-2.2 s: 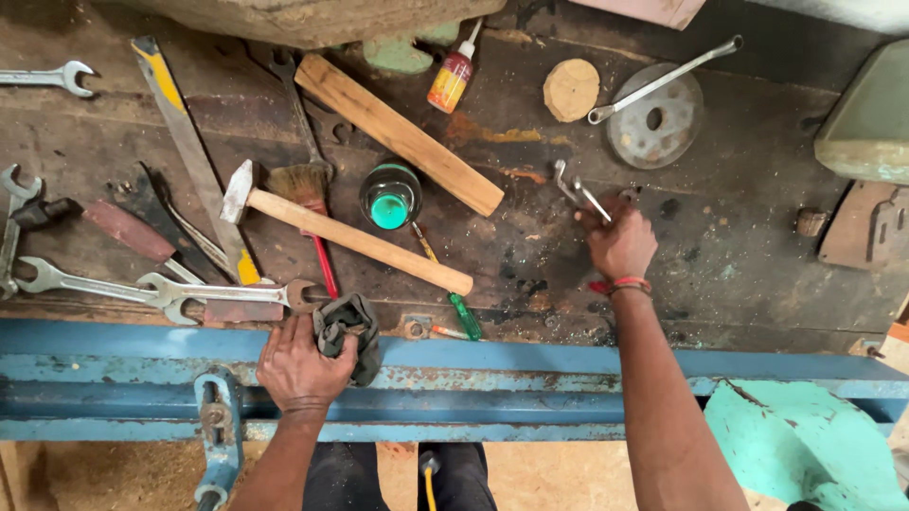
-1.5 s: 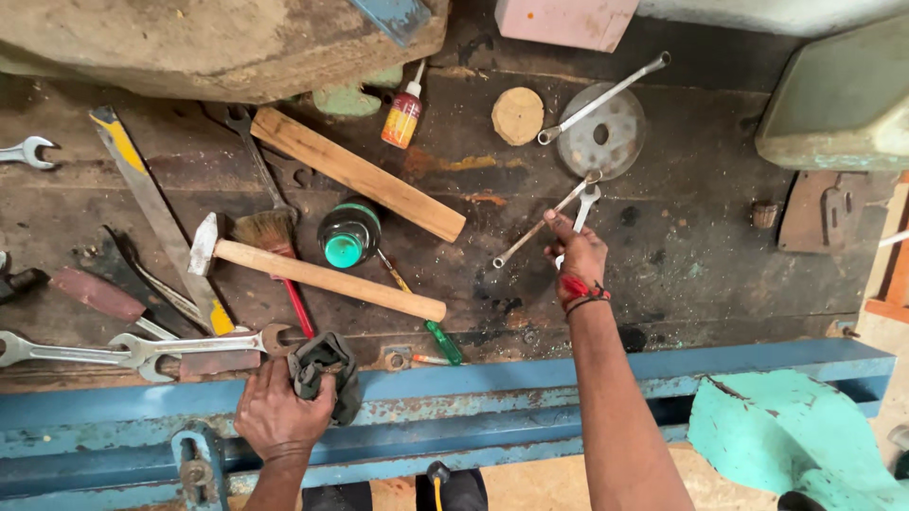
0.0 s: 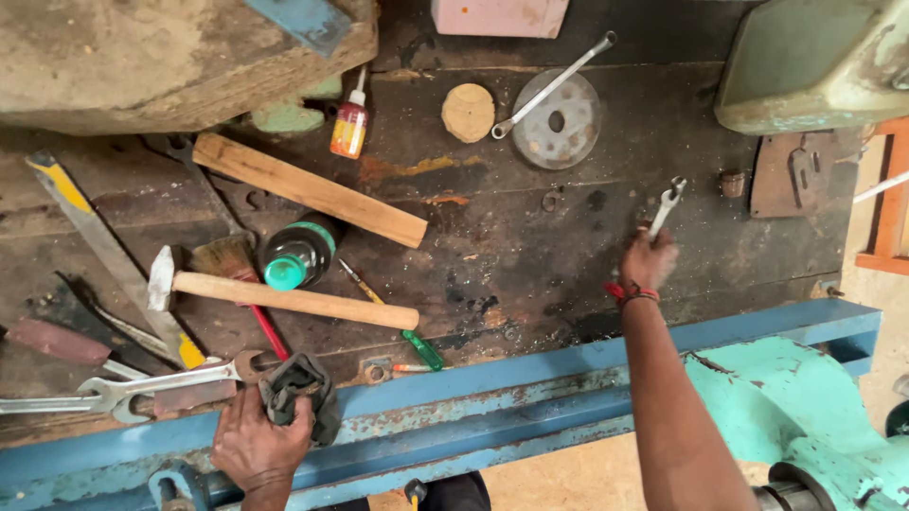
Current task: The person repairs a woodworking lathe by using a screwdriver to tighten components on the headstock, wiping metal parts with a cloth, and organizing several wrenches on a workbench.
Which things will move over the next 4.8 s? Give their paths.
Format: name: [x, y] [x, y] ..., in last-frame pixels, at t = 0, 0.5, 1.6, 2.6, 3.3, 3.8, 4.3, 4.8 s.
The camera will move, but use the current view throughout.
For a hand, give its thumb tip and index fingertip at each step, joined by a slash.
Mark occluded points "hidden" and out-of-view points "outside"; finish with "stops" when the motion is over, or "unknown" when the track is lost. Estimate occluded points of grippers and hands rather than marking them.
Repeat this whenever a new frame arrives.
small open-end wrench: [659, 219] [651, 228] [619, 207] stops
offset ring spanner: [659, 227] [664, 228] [587, 131] [479, 247] [388, 326] [234, 356] outside [21, 392]
long offset ring spanner: [554, 85] [554, 85] [565, 132] [480, 239] [376, 339] [199, 369] outside outside
dark grey cloth: [301, 396] [303, 395] [303, 407] [303, 402] [329, 389] [278, 371] [292, 354] [250, 347]
left hand: [299, 396]/[261, 390] [301, 390]/[267, 390] [302, 406]/[261, 397] [300, 402]/[260, 394] [326, 392]/[280, 378] [253, 372]/[272, 356] [20, 440]/[25, 435] [30, 385]/[6, 382]
right hand: [637, 224]/[637, 227] [643, 242]/[658, 240] [549, 146]/[570, 156] [481, 247]/[478, 243] [392, 345]/[401, 348] [259, 435]/[252, 422] [266, 369]/[265, 337] [203, 353]/[208, 324]

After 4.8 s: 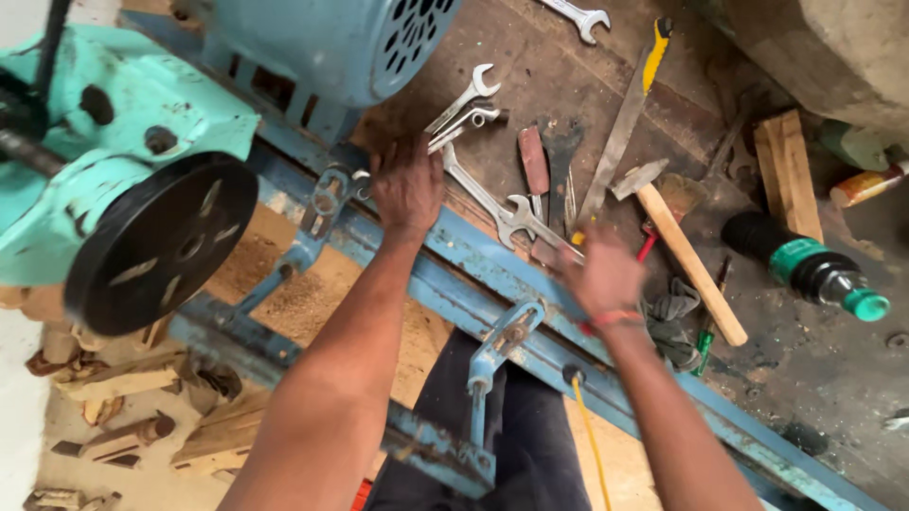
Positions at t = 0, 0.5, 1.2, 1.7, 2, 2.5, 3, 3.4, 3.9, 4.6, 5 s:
offset ring spanner: [426, 150] [427, 157] [429, 159] [426, 162] [427, 164] [440, 160] [580, 202] [591, 237] [582, 244] [608, 234] [592, 262]
long offset ring spanner: [432, 142] [430, 150] [434, 151] [430, 154] [431, 156] [448, 153] [590, 198] [597, 230] [587, 238] [616, 228] [601, 252]
shorter ring spanner: [537, 207] [537, 207] [537, 207] [551, 187] [642, 171] [535, 234] [556, 214] [578, 258] [573, 262] [586, 237] [579, 261]
medium open-end wrench: [457, 106] [457, 106] [457, 106] [457, 106] [457, 106] [457, 106] [457, 106] [461, 99] [551, 5] [514, 86] [499, 187]
bright medium open-end wrench: [565, 9] [565, 9] [565, 9] [565, 9] [565, 9] [565, 9] [565, 9] [565, 9] outside [530, 99] [525, 189]
reddish sharpening stone: [534, 159] [528, 161] [704, 139] stops
left hand: [437, 151]/[425, 132] [435, 159]/[427, 142] [438, 162]/[430, 151] [438, 166]/[429, 152] [437, 168]/[428, 152] [445, 163]/[438, 145] [499, 190]/[508, 157] [452, 115]/[443, 94] [536, 28]/outside [530, 98]/[543, 91] [529, 195]/[547, 168]
right hand: [565, 253]/[584, 232] [547, 194]/[571, 185] [596, 168]/[610, 162] [545, 176]/[560, 178] [663, 137]/[659, 148] [550, 192]/[539, 196] [571, 179]/[559, 188] [577, 223]/[567, 240] [567, 225]/[563, 258] [586, 234]/[575, 227] [574, 260]/[571, 234]

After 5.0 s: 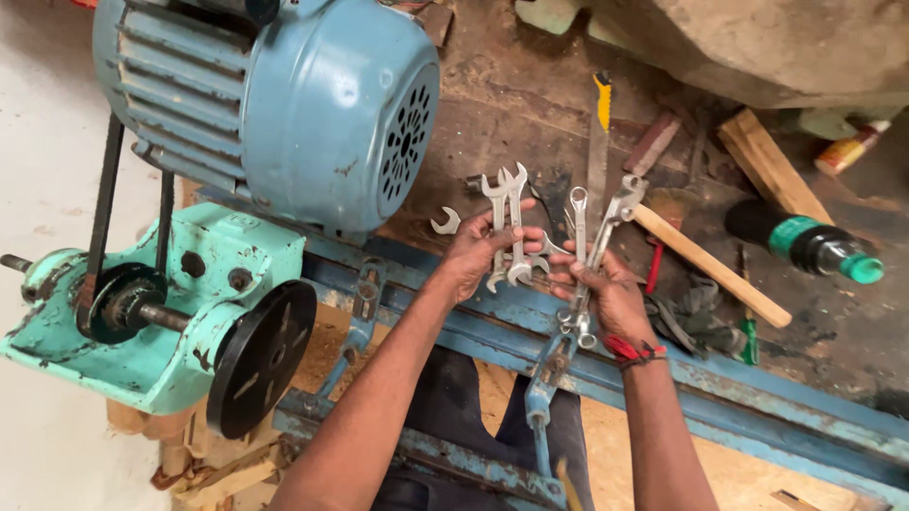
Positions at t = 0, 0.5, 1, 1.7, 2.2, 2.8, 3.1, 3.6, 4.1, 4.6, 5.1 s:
offset ring spanner: [594, 261] [617, 317] [633, 353] [639, 369] [641, 379] [638, 384] stops
long offset ring spanner: [598, 251] [623, 306] [640, 342] [649, 358] [652, 368] stops
shorter ring spanner: [581, 264] [597, 315] [611, 344] [615, 359] [620, 371] stops
medium open-end wrench: [497, 230] [513, 285] [521, 299] [531, 299] stops
bright medium open-end wrench: [517, 224] [544, 281] [559, 292] [571, 291] stops
left hand: [522, 228]/[530, 203] [536, 297]/[549, 279] [536, 307]/[558, 298] [508, 273]/[574, 301] [505, 284]/[573, 308] [497, 281]/[570, 307] stops
right hand: [578, 264]/[569, 245] [602, 315]/[599, 296] [616, 346]/[617, 318] [622, 372]/[626, 328] [631, 382]/[631, 336] [630, 376]/[628, 340] [630, 378]/[627, 340] [625, 375]/[622, 344] stops

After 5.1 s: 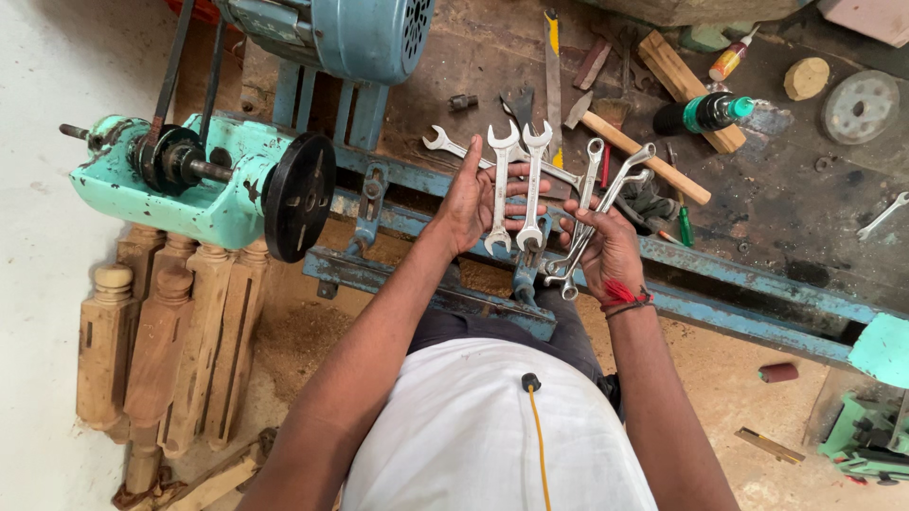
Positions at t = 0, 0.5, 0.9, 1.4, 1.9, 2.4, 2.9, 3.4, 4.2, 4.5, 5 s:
offset ring spanner: [594, 224] [594, 224] [593, 223] [590, 224] [590, 226] [590, 227] [569, 212] [565, 208] [564, 173] [586, 181] [586, 176]
long offset ring spanner: [601, 210] [601, 211] [600, 209] [597, 211] [596, 211] [596, 210] [573, 196] [567, 191] [565, 163] [585, 170] [582, 167]
shorter ring spanner: [582, 217] [582, 218] [580, 218] [577, 219] [577, 221] [577, 220] [549, 209] [554, 210] [561, 181] [582, 188] [579, 185]
medium open-end wrench: [500, 187] [500, 188] [500, 188] [499, 190] [499, 191] [498, 189] [525, 206] [542, 212] [558, 188] [590, 193] [587, 187]
bright medium open-end wrench: [534, 186] [534, 185] [532, 186] [531, 187] [531, 188] [521, 183] [521, 199] [532, 204] [530, 116] [446, 81] [433, 68]
left hand: [473, 136]/[536, 167] [473, 137]/[536, 166] [473, 138]/[535, 168] [472, 139]/[534, 169] [473, 142]/[534, 172] [480, 150]/[525, 163] [524, 183]/[527, 181] [540, 197]/[524, 200] [515, 147]/[515, 145] [436, 107]/[434, 107] [429, 124]/[419, 132]
right hand: [583, 212]/[579, 199] [583, 213]/[579, 200] [583, 212]/[577, 201] [580, 213]/[574, 202] [578, 214]/[575, 203] [578, 215]/[576, 204] [533, 208]/[544, 195] [528, 218]/[544, 197] [552, 176]/[552, 171] [581, 181]/[574, 181] [570, 166]/[570, 179]

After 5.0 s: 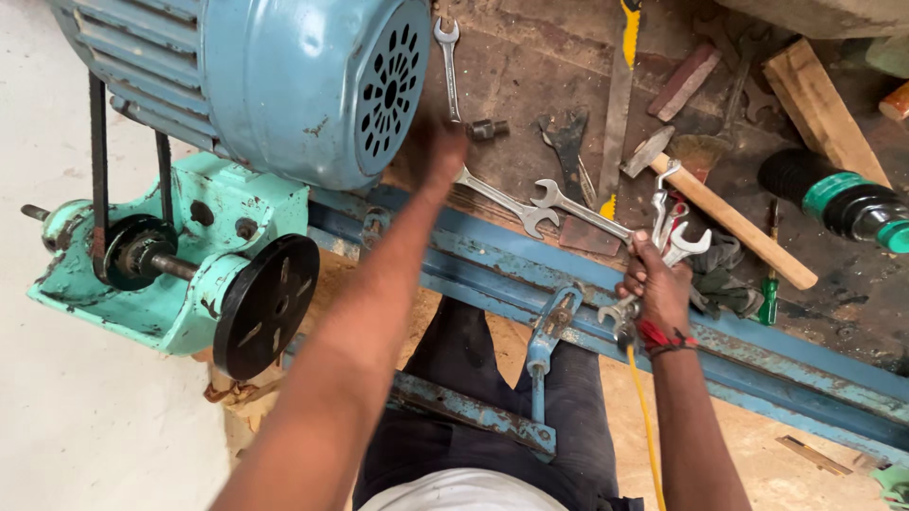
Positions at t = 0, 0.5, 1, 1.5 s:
offset ring spanner: [656, 255] [635, 292] [666, 351] [687, 431]
long offset ring spanner: [655, 241] [636, 281] [669, 332] [693, 406]
shorter ring spanner: [643, 267] [626, 306] [651, 360] [665, 428]
medium open-end wrench: [655, 273] [636, 313] [666, 364] [677, 446]
large open-end wrench: [500, 199] [488, 193] [503, 235] [542, 405]
left hand: [463, 123]/[450, 128] [500, 178]/[482, 191] [513, 208]/[514, 208] [545, 318]/[569, 302]
right hand: [637, 237]/[633, 254] [617, 273]/[620, 293] [660, 325]/[644, 337] [682, 412]/[662, 384]

